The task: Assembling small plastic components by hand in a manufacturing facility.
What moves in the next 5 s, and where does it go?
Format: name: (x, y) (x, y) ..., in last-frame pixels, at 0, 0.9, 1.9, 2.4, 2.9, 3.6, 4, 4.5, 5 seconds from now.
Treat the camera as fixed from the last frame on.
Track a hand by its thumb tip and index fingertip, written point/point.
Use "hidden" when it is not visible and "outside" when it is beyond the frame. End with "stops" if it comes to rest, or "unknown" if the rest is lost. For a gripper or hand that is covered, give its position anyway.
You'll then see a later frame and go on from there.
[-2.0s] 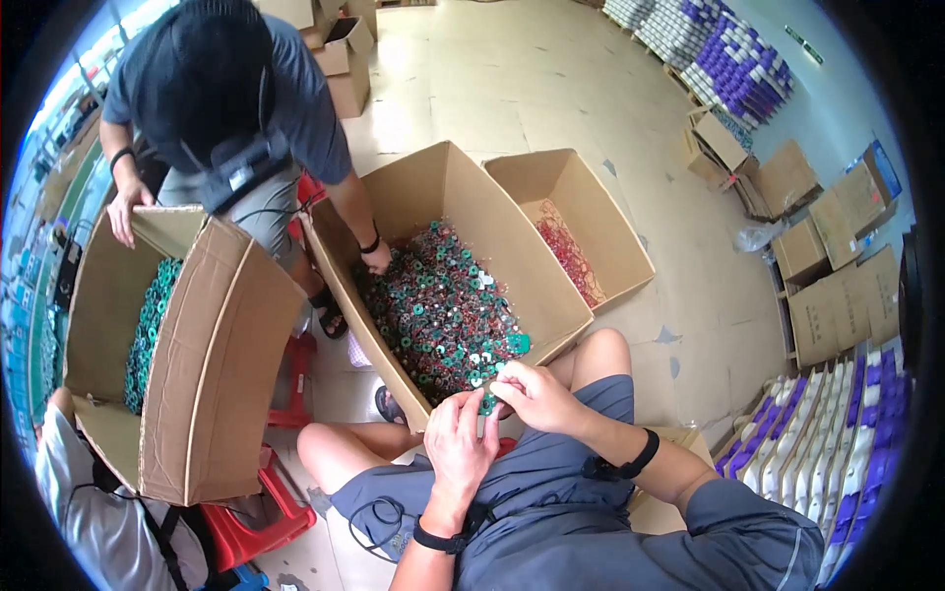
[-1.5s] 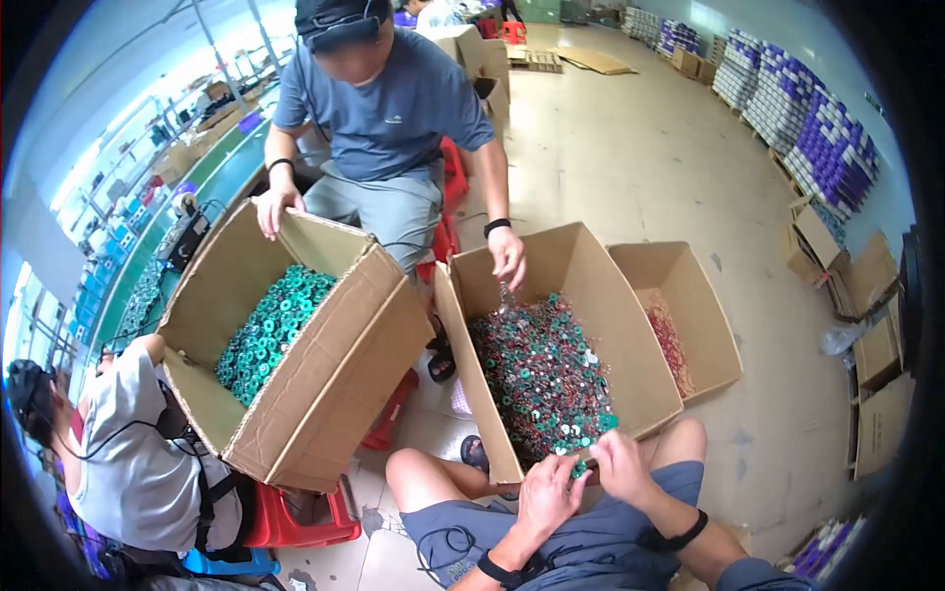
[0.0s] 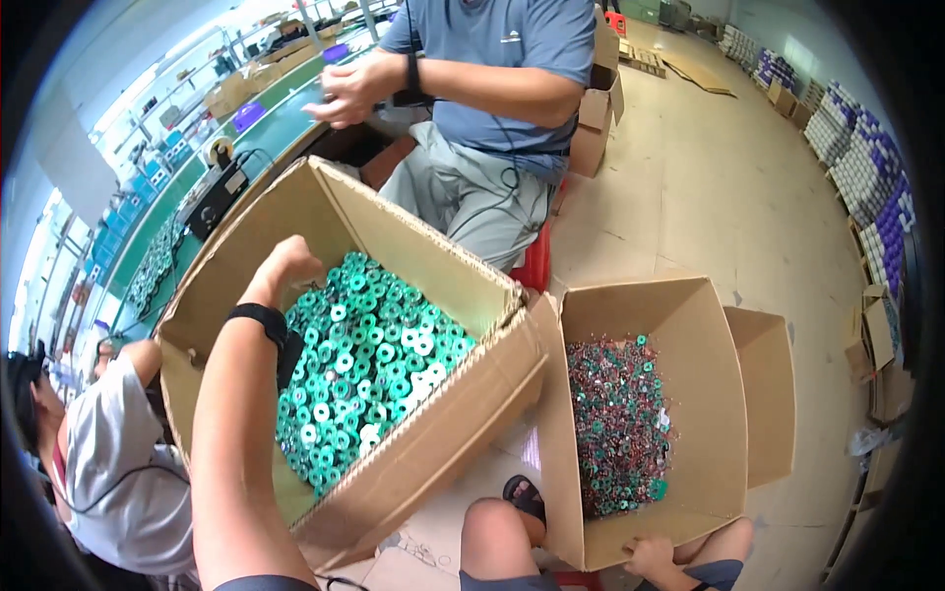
left hand: (325, 280)/(316, 267) (497, 177)/(494, 176) (590, 486)/(580, 476) (589, 414)/(576, 407) (597, 394)/(593, 399) (671, 585)/(663, 576) outside outside outside
right hand: (628, 562)/(632, 554) (624, 556)/(631, 555) (651, 563)/(657, 548) (655, 558)/(657, 551) (655, 551)/(657, 544) (674, 520)/(662, 526) outside outside outside

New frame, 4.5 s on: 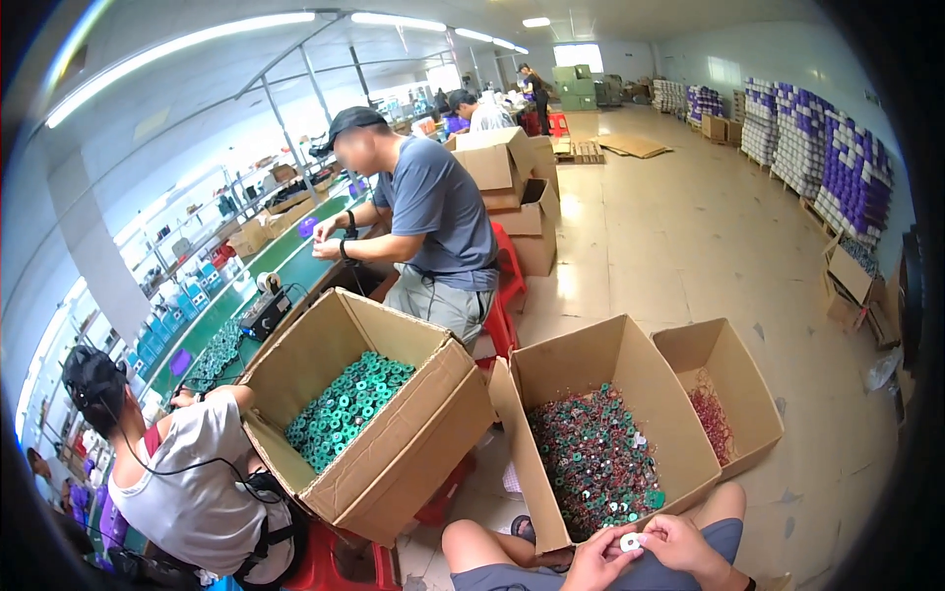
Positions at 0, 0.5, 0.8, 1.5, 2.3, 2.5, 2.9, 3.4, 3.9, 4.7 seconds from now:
small green circuit board: (631, 542) (624, 534) (614, 518) (610, 527) (613, 527) (617, 526) (617, 529) (625, 527) (624, 523) (615, 535)
left hand: (635, 552)/(633, 531) (634, 541)/(630, 522) (620, 527)/(612, 507) (619, 530)/(614, 513) (619, 532)/(611, 517) (626, 530)/(616, 516) (633, 528)/(626, 516) (635, 530)/(628, 518) (635, 530)/(625, 519) (629, 532)/(619, 520)
right hand: (640, 537)/(644, 540) (635, 524)/(640, 532) (627, 502)/(632, 514) (621, 510)/(632, 514) (616, 518)/(627, 523) (620, 516)/(632, 521) (624, 511)/(634, 517) (625, 516)/(637, 522) stops

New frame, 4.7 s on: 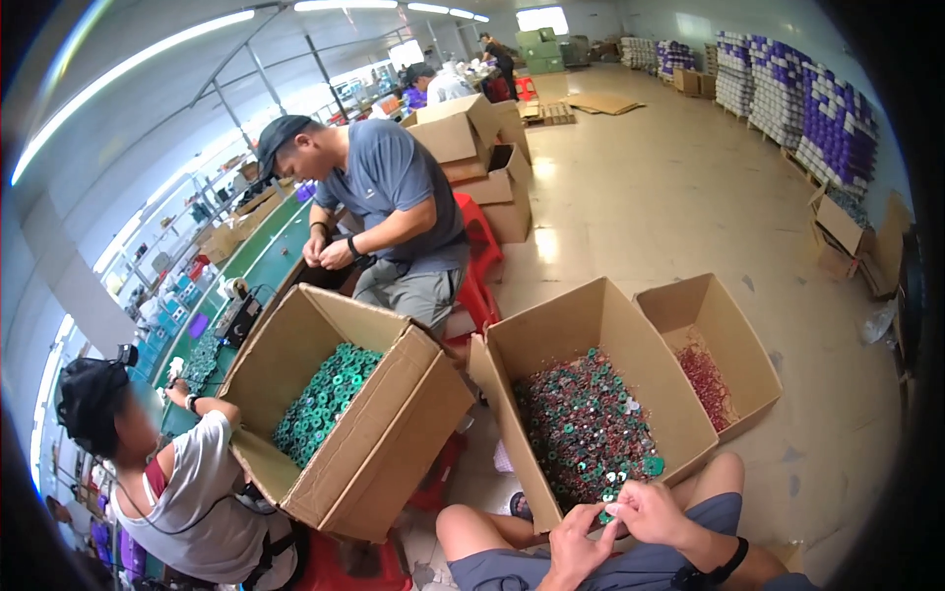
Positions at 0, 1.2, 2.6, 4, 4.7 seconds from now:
left hand: (621, 514)/(609, 501) (600, 514)/(587, 502) (323, 354)/(313, 349) (483, 419)/(481, 403) (657, 517)/(652, 515)
right hand: (614, 499)/(627, 504) (614, 471)/(625, 477) (620, 521)/(624, 510) (593, 458)/(589, 461) (626, 379)/(620, 385)

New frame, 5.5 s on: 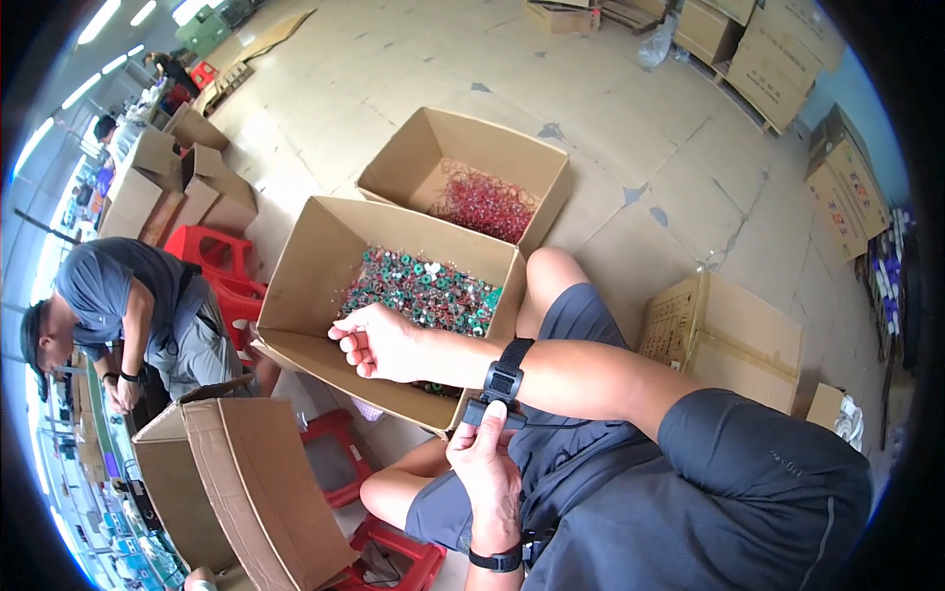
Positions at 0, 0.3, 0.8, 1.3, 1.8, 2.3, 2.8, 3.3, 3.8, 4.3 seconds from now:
small green circuit board: hidden hidden hidden hidden hidden (423, 351) (478, 418) (476, 431) (462, 441) (474, 442)
left hand: (495, 407)/(489, 405) (444, 395)/(452, 398) (347, 387)/(341, 395) (359, 360)/(358, 364) (357, 362)/(355, 368) (372, 384)/(348, 386) (482, 412)/(492, 387) (491, 431)/(470, 409) (472, 452)/(449, 429) (490, 446)/(451, 432)
right hand: (337, 325)/(337, 335) (387, 314)/(398, 321) (488, 354)/(502, 346) (459, 351)/(472, 342) (466, 330)/(465, 336) (411, 319)/(408, 325) (472, 344)/(467, 349) (492, 414)/(488, 409) (470, 430)/(474, 425) (473, 423)/(483, 419)

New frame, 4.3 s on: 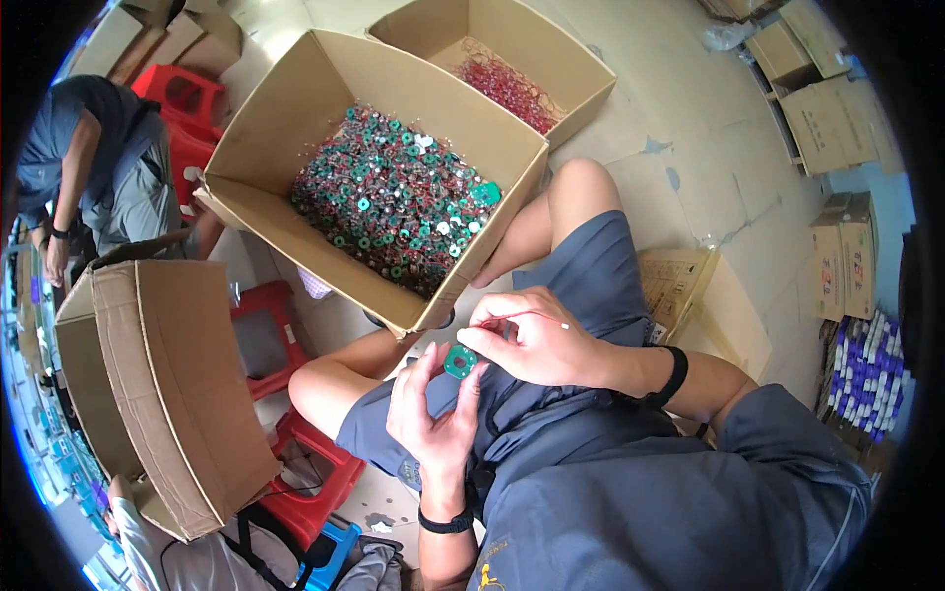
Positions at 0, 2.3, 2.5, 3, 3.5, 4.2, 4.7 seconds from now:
thin red wire with white connector: (499, 328) (506, 280) (504, 288) (497, 320) (506, 281) (501, 325) (550, 392)
left hand: (478, 369)/(435, 343) (483, 368)/(431, 383) (480, 368)/(429, 378) (481, 371)/(428, 381) (481, 367)/(429, 376) stops

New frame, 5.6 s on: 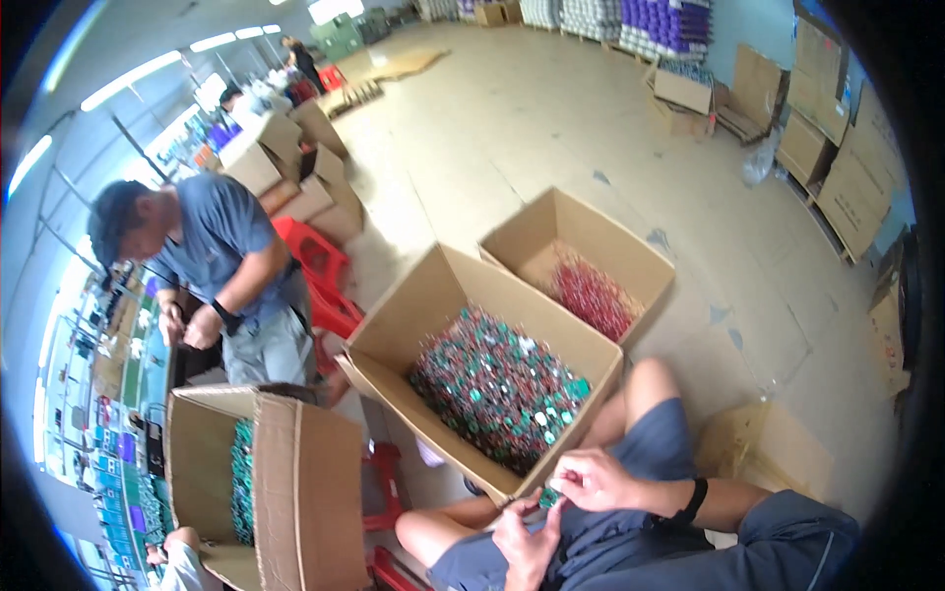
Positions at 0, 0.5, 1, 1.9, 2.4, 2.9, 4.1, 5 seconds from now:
small green circuit board: (548, 499) (541, 478) (548, 483) (538, 476) (539, 476) (543, 477) (520, 491) (488, 503)
left hand: (558, 502)/(530, 502) (555, 482)/(523, 482) (563, 482)/(529, 482) (553, 476)/(524, 478) (554, 477)/(527, 478) (556, 479)/(529, 481) (529, 492)/(507, 492) (501, 502)/(475, 503)
right hand: (556, 484)/(568, 481) (546, 468)/(555, 464) (552, 468)/(559, 465) (546, 465)/(554, 462) (546, 469)/(555, 467) (545, 466)/(552, 463) (577, 409)/(576, 413) (570, 387)/(569, 389)

